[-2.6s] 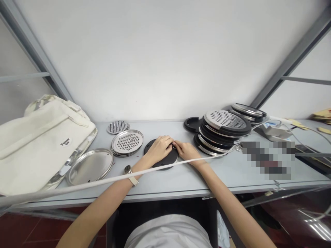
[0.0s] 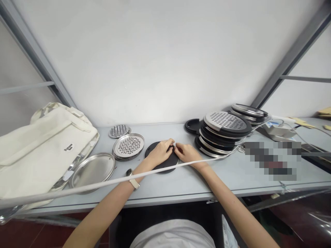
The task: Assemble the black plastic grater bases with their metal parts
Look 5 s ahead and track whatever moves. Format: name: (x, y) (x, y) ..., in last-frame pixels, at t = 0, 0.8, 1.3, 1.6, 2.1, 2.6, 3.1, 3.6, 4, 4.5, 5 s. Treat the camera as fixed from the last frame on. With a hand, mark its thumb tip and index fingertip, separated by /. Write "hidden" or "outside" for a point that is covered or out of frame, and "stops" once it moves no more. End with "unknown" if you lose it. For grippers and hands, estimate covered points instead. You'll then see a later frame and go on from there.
left hand: (172, 148)/(176, 145) (171, 145)/(174, 144) (167, 142)/(172, 142) (168, 142)/(173, 141) (170, 142)/(174, 141) (169, 143)/(171, 141) (170, 148)/(172, 142) (171, 148)/(171, 142) (171, 148)/(173, 142) (171, 148)/(175, 144) (171, 148)/(176, 144)

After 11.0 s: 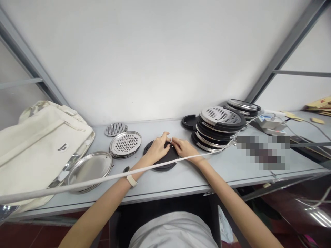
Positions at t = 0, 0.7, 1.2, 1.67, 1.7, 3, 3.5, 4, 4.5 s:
left hand: (168, 145)/(171, 135) (168, 145)/(172, 135) (169, 145)/(173, 136) (168, 145)/(174, 136) (168, 145)/(174, 136) (169, 140)/(171, 141) (167, 138)/(172, 138) (164, 141)/(171, 141) (169, 145)/(170, 144)

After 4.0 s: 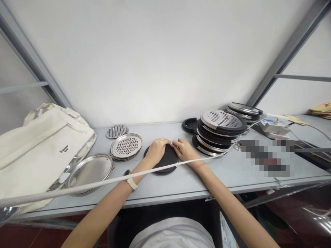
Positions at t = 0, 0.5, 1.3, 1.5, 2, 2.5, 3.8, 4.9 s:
left hand: (165, 144)/(172, 144) (170, 149)/(170, 147) (170, 147)/(171, 149) (170, 147)/(171, 149) stops

